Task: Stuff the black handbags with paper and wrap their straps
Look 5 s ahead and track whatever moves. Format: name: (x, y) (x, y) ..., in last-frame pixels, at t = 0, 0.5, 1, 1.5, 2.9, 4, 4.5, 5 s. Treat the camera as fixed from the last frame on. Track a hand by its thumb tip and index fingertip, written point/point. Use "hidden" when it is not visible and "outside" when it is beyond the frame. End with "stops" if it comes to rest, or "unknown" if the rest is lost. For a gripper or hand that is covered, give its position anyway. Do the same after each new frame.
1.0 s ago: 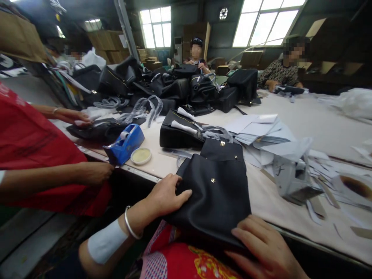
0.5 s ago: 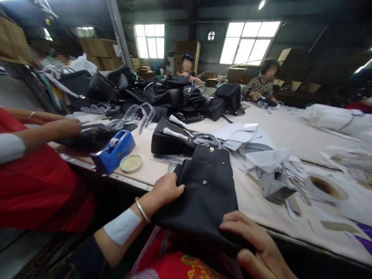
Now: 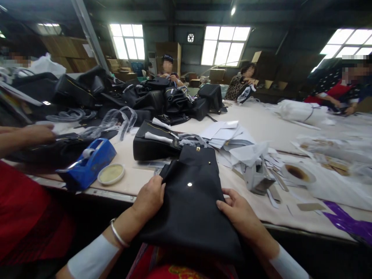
black flap handbag: (191, 201) (193, 203) (188, 199) (190, 194) (192, 191) (191, 197) (192, 206) (193, 203)
left hand: (163, 184)/(164, 187) (198, 214)/(196, 182) (183, 222)/(195, 178) (187, 212)/(191, 176) unknown
right hand: (215, 200)/(215, 192) (217, 200)/(221, 194) (210, 179)/(211, 167) (209, 160)/(206, 159) (209, 166)/(213, 175) (205, 174)/(204, 158) (199, 197)/(201, 176) (203, 199)/(203, 179)

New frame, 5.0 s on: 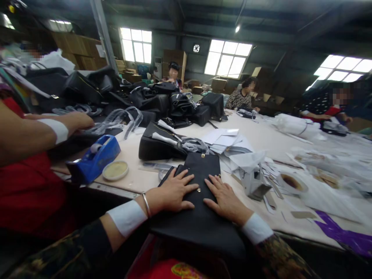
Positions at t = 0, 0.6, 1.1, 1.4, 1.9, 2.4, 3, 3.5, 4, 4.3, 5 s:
black flap handbag: (196, 201) (195, 200) (192, 190) (195, 190) (191, 203) stops
white tissue paper sheet: (249, 160) (249, 160) (245, 156) (240, 154) (208, 177) (195, 188) (196, 179) (194, 180) (197, 176) (198, 181) (195, 180)
left hand: (196, 211)/(201, 188) (202, 193)/(203, 181) (206, 190)/(214, 180) (204, 191)/(212, 178) (195, 169)/(189, 159) (181, 168)/(182, 153) (186, 163)/(191, 149) (186, 161)/(191, 148) unknown
right hand: (205, 199)/(205, 180) (204, 218)/(205, 191) (242, 160)/(240, 155) (244, 141)/(242, 145) (194, 196)/(193, 200) (205, 199)/(200, 179) (203, 203)/(191, 179) (192, 197)/(192, 199) (193, 207)/(186, 197) (196, 204)/(191, 197) (194, 195)/(194, 179)

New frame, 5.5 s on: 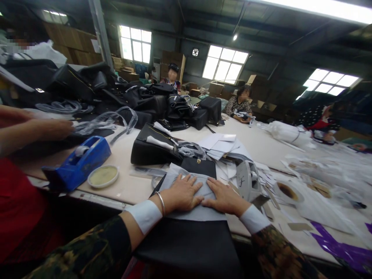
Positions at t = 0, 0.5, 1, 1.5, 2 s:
left hand: (204, 200)/(203, 183) (206, 207)/(202, 182) (206, 208)/(202, 181) (205, 207)/(203, 182) (206, 203)/(203, 181)
right hand: (202, 201)/(206, 181) (199, 190)/(199, 179) (199, 176)/(199, 170) (191, 180)/(190, 171) (234, 212)/(231, 200)

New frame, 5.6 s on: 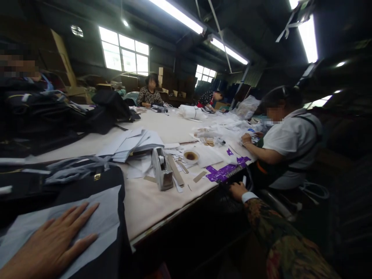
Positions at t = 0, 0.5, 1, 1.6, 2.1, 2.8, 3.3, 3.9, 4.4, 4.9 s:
black flap handbag: (73, 244) (73, 244) (73, 244) (73, 244) (73, 244) (73, 244) (73, 244) (73, 244) outside outside
white tissue paper sheet: hidden hidden (58, 247) (57, 255) (57, 259) (59, 259) (76, 249) (69, 248) stops
white paper roll: hidden hidden (245, 166) (8, 223) (33, 225) (52, 219) (73, 213) (67, 220) (61, 223) (62, 218)
right hand: (229, 194)/(229, 190) (230, 191)/(231, 189) (245, 166)/(246, 162) (38, 223)/(27, 222) (57, 215)/(63, 217) (69, 222)/(73, 225) (98, 207)/(94, 209) (86, 225)/(87, 216) (101, 194)/(103, 188) (80, 176)/(95, 178)

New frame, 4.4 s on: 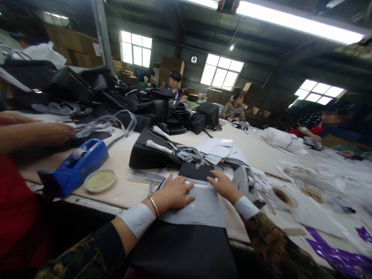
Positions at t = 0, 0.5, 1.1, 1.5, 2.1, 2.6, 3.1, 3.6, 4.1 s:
black flap handbag: (186, 221) (186, 219) (187, 228) (189, 228) (190, 232) (193, 238) (192, 242) (191, 244) (191, 248)
white tissue paper sheet: (192, 201) (193, 202) (194, 205) (196, 207) (191, 213) (175, 208) (171, 207) (177, 213) (177, 212)
left hand: (195, 198)/(194, 184) (195, 198)/(194, 184) (195, 200)/(194, 186) (195, 201)/(193, 187) (188, 218)/(184, 207) (194, 251)/(193, 232) (192, 254)/(194, 229) (192, 257)/(194, 234) (199, 257)/(197, 244)
right hand: (208, 179)/(207, 175) (202, 160)/(205, 165) (193, 172)/(194, 170) (201, 181)/(198, 182) (199, 204)/(193, 197) (198, 203)/(193, 201) (193, 206)/(190, 201) (199, 199)/(199, 202) (196, 197)/(204, 203)

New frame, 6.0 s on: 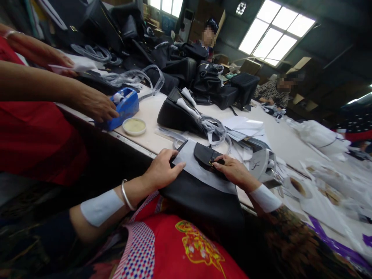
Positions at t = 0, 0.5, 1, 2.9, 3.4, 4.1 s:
black flap handbag: (203, 188) (204, 192) (204, 188) (213, 188) stops
white tissue paper sheet: (199, 169) (200, 173) (200, 170) (217, 178) stops
left hand: (184, 163)/(180, 154) (181, 172)/(181, 174) (185, 165)/(183, 165) (221, 166)/(211, 168) (221, 166)/(211, 168) (222, 176)/(220, 178)
right hand: (214, 163)/(214, 166) (214, 166)/(214, 168) (216, 168)/(218, 174) (233, 184)/(230, 175) (234, 189)/(229, 177) (234, 190)/(228, 178)

